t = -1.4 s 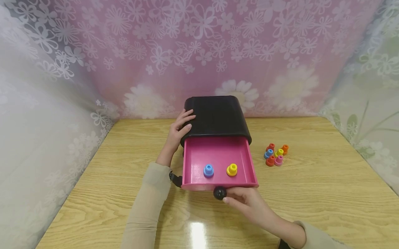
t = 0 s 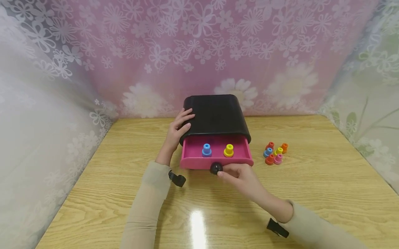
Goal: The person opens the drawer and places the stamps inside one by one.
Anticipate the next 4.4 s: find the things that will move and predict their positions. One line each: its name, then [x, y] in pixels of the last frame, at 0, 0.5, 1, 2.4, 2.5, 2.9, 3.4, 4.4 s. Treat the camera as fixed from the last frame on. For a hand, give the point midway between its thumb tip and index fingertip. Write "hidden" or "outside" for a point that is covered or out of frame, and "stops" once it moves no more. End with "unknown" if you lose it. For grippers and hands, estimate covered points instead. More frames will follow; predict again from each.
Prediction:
pink drawer with black knob: [216, 162] [216, 151] [215, 145] [215, 142] stops
right hand: [222, 173] [220, 164] [220, 155] [222, 163] [222, 164] [219, 164] [218, 162] [219, 168]

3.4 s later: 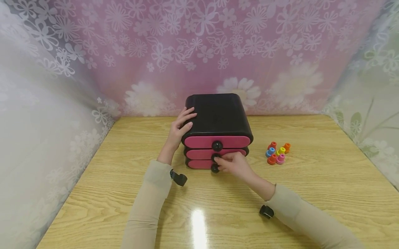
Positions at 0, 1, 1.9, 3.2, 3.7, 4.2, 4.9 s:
pink drawer with black knob: [216, 154] [216, 161] [218, 174] [218, 180] stops
right hand: [220, 161] [221, 167] [222, 182] [222, 189] [222, 192] [225, 193] [240, 182]

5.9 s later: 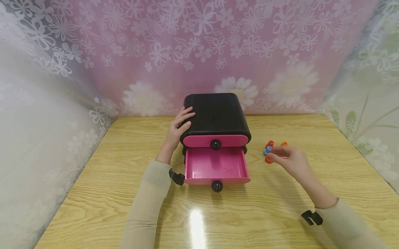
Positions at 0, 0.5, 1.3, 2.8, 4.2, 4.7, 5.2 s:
pink stamp: [278, 157] [278, 157] [278, 158] [280, 155] [262, 156] [251, 157] [239, 158]
right hand: [272, 153] [284, 148] [283, 155] [286, 153] [267, 154] [256, 155] [243, 157]

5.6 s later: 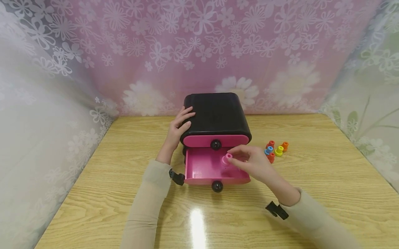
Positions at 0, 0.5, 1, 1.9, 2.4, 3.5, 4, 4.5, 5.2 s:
pink stamp: [226, 160] [211, 164] [202, 168] [201, 171] stops
right hand: [231, 158] [215, 163] [206, 167] [204, 171] [206, 169] [255, 154] [286, 139] [290, 139] [288, 144]

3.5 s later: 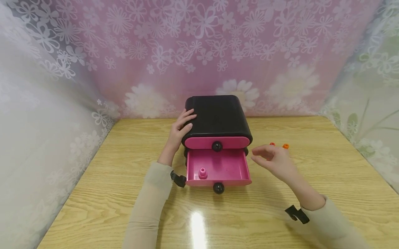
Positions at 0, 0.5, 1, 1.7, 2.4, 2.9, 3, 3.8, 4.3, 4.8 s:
orange stamp: [286, 147] [286, 147] [286, 147] [285, 148] [286, 149] [289, 142] [288, 141] [271, 151] [252, 159] [232, 164]
right hand: [256, 155] [286, 141] [291, 141] [289, 146] [290, 148] [294, 141] [294, 139] [276, 151] [257, 159] [236, 164]

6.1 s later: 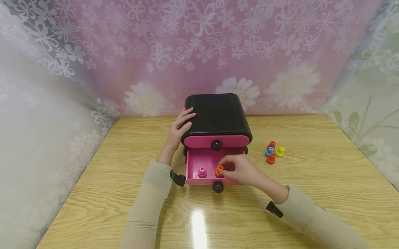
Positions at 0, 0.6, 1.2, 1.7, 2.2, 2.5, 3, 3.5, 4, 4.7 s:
right hand: [224, 171] [224, 171] [236, 165] [252, 156] [262, 152] [268, 149] [278, 144] [278, 144] [277, 148] [275, 155]

